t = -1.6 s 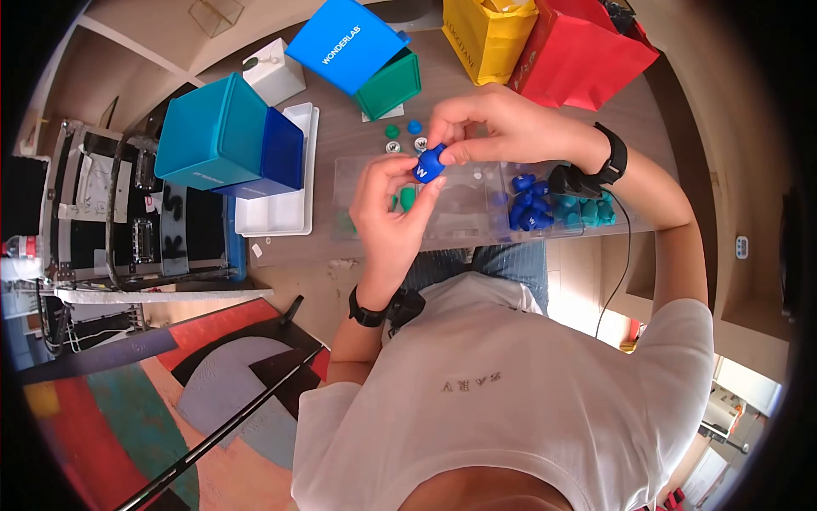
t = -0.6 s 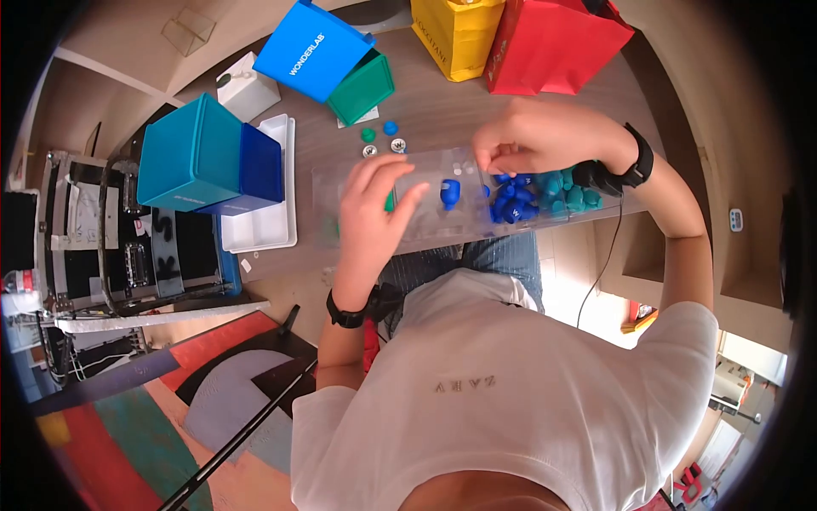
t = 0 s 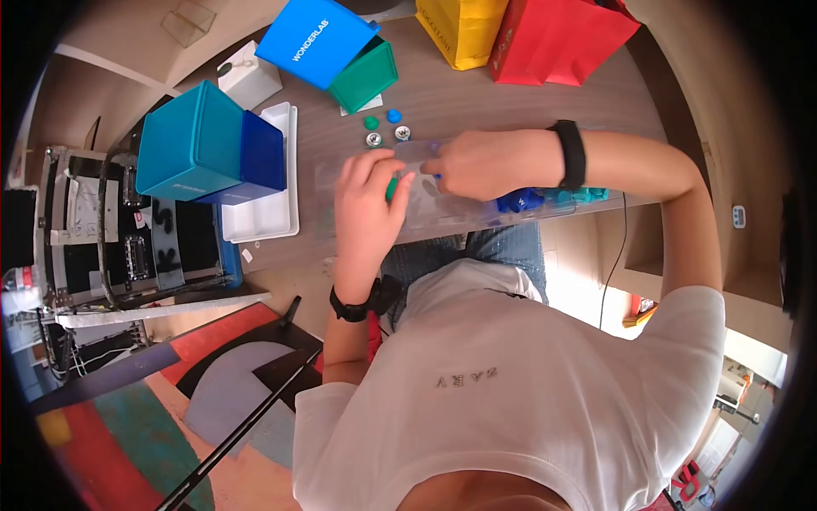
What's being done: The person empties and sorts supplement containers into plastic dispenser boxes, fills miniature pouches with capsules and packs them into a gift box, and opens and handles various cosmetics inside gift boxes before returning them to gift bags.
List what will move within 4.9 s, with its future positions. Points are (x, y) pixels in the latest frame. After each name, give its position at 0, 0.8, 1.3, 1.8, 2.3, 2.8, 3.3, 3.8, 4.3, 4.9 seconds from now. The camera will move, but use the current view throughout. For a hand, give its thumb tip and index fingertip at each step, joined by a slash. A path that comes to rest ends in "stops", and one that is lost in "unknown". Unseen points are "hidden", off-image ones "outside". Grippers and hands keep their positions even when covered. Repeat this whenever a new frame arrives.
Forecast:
light blue mini bottle: (402, 134) (402, 134) (402, 134) (396, 138) (390, 108) (424, 158) (421, 146) (416, 145) (429, 152) (418, 151)
light blue bottle cap: (394, 116) (394, 116) (394, 116) (395, 116) (396, 115) (414, 121) (432, 128) (450, 135) (462, 163) (441, 126)
left hand: (407, 175)/(397, 167) (404, 177)/(403, 166) (402, 179)/(399, 170) (405, 180)/(401, 173) (411, 171)/(380, 139) (433, 167)/(413, 136) (433, 156)/(418, 129) (426, 154)/(410, 123) (436, 158)/(426, 134) (434, 160)/(417, 133)
right hand: (460, 183)/(455, 177) (538, 168)/(535, 163) (418, 134)/(387, 123) (408, 147)/(392, 138) (386, 111)/(388, 109) (430, 140)/(415, 150) (440, 154)/(417, 144) (440, 123)/(416, 114) (445, 157)/(427, 152) (444, 131)/(436, 124)

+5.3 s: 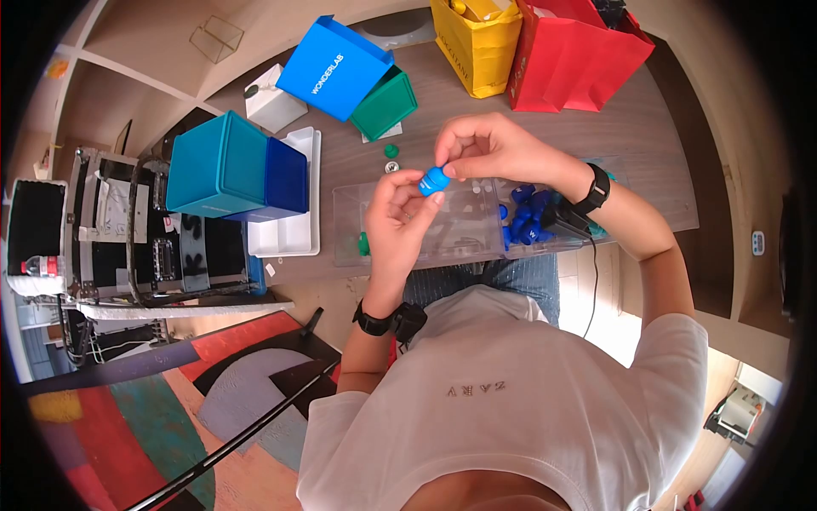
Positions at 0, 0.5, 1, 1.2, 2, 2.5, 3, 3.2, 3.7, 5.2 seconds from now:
light blue mini bottle: (430, 184) (431, 185) (435, 190) (433, 192) (446, 221) (453, 236) stops
light blue bottle cap: (439, 175) (441, 178) (444, 183) (440, 185) (455, 220) (463, 239) stops
green mini bottle: (392, 167) (392, 167) (392, 167) (392, 167) (392, 167) (393, 166) (399, 160) (426, 199) stops
green bottle cap: (391, 149) (391, 149) (391, 149) (391, 149) (391, 149) hidden hidden hidden hidden (439, 188)
left hand: (438, 195)/(421, 172) (438, 197)/(419, 177) (443, 202)/(425, 183) (441, 204)/(423, 183) (458, 237)/(456, 218) (405, 245)/(400, 237) (406, 215)/(376, 189) (438, 210)/(418, 182) (443, 202)/(426, 180) (440, 197)/(427, 179)
right hand: (449, 173)/(441, 167) (450, 177)/(443, 171) (450, 180)/(444, 174) (446, 182)/(440, 177) (415, 155)/(398, 149) (401, 180)/(385, 166) (404, 173)/(391, 158) (435, 212)/(422, 189) (441, 185)/(433, 176) (444, 191)/(442, 187)

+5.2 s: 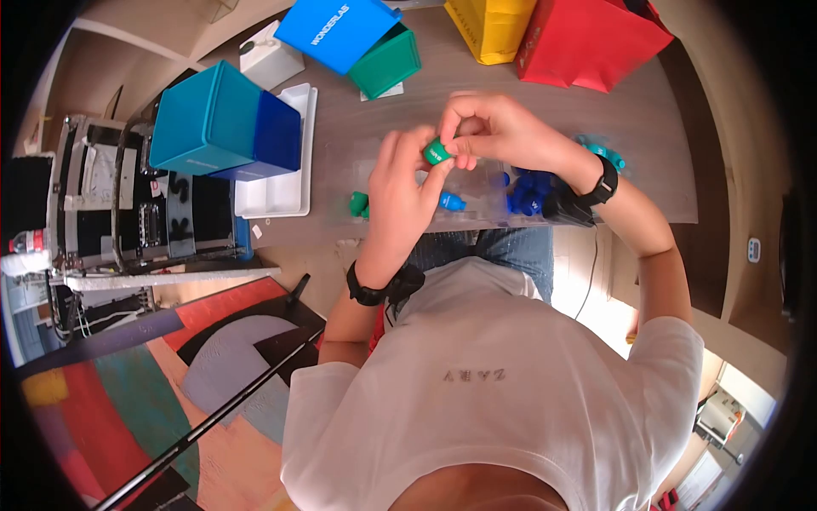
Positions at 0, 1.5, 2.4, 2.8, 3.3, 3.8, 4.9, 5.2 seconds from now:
left hand: (444, 156)/(431, 135) outside (393, 198)/(373, 146) (399, 168)/(380, 130) (424, 159)/(405, 120) (423, 157)/(408, 117) (413, 151)/(399, 114) (416, 152)/(401, 115)
right hand: (449, 149)/(448, 145) (544, 173)/(550, 155) (542, 175)/(548, 158) (534, 171)/(539, 136) (551, 154)/(548, 116) (556, 151)/(556, 114) unknown

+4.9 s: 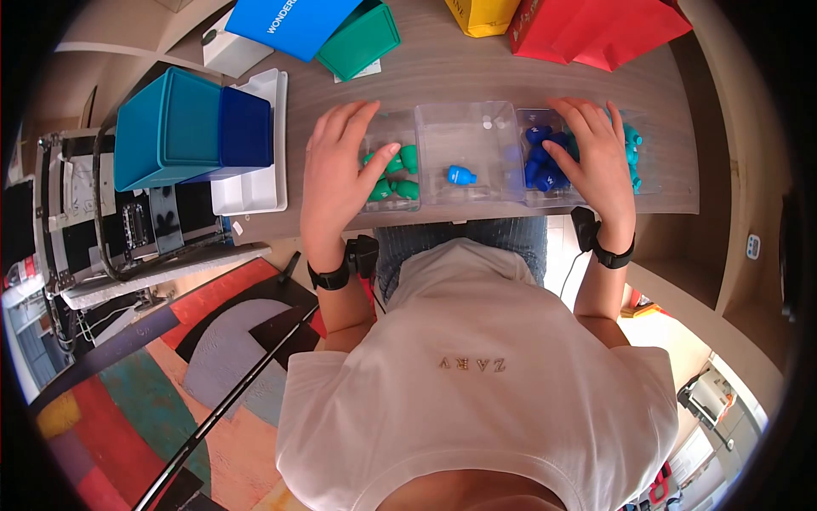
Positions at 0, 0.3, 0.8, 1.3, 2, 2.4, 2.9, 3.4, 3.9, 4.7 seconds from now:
left hand: (392, 146)/(374, 104) (394, 147)/(376, 105) (381, 138)/(373, 105) (365, 134)/(364, 106) (361, 202)/(302, 141) (444, 186)/(423, 121) (432, 175)/(411, 123) (359, 192)/(329, 161) (348, 181)/(340, 153) (344, 179)/(336, 157)

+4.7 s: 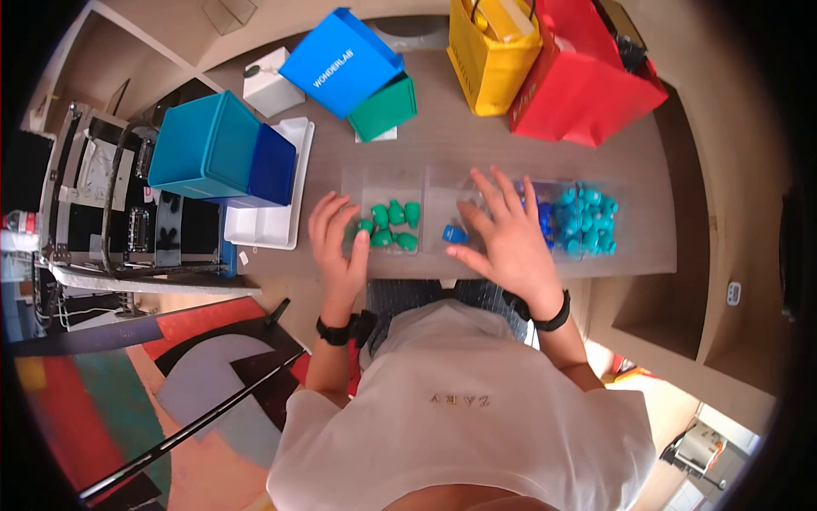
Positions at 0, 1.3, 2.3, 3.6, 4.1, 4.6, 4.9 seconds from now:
bright blue Wonderlab box: (340, 63) (459, 135) (381, 169) (317, 89) (341, 102) (341, 102) (322, 105)
green plastic box: (384, 110) (384, 110) (384, 110) (435, 97) (435, 104) (432, 98) (437, 80)
left hand: (357, 226)/(353, 206) (429, 189)/(450, 161) (411, 215)/(311, 102) (338, 95)/(283, 71) (335, 118)/(309, 72) (332, 110)/(316, 91) (334, 104)/(310, 84)
right hand: (453, 249)/(473, 210) (509, 227)/(593, 165) (496, 159)/(491, 102) (454, 119)/(453, 109) (460, 131)/(456, 119) (459, 123)/(451, 109) (467, 117)/(460, 105)

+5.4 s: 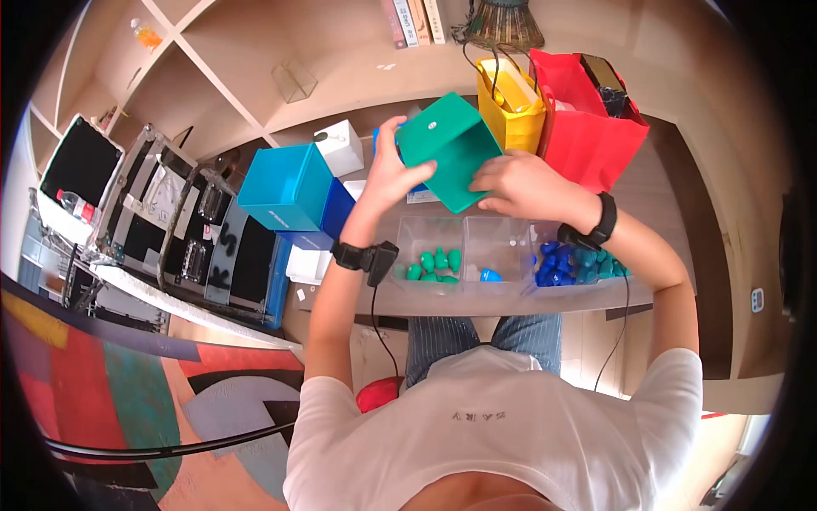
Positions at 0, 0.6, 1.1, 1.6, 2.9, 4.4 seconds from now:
green plastic box: (451, 149) (463, 175) (469, 163) (461, 154) stops
clear drawer of green bottles: (429, 254) (429, 254) (429, 254) (422, 252) (448, 209) (459, 187)
left hand: (432, 163)/(403, 118) (448, 197)/(440, 133) (406, 237)/(399, 204) (426, 288)/(414, 262) (439, 233)/(426, 222) (454, 190)/(434, 167)
right hand: (487, 198)/(482, 184) (493, 196)/(443, 138) (499, 181)/(446, 134) (483, 159)/(439, 121) (462, 162)/(456, 140) (458, 172)/(447, 147)

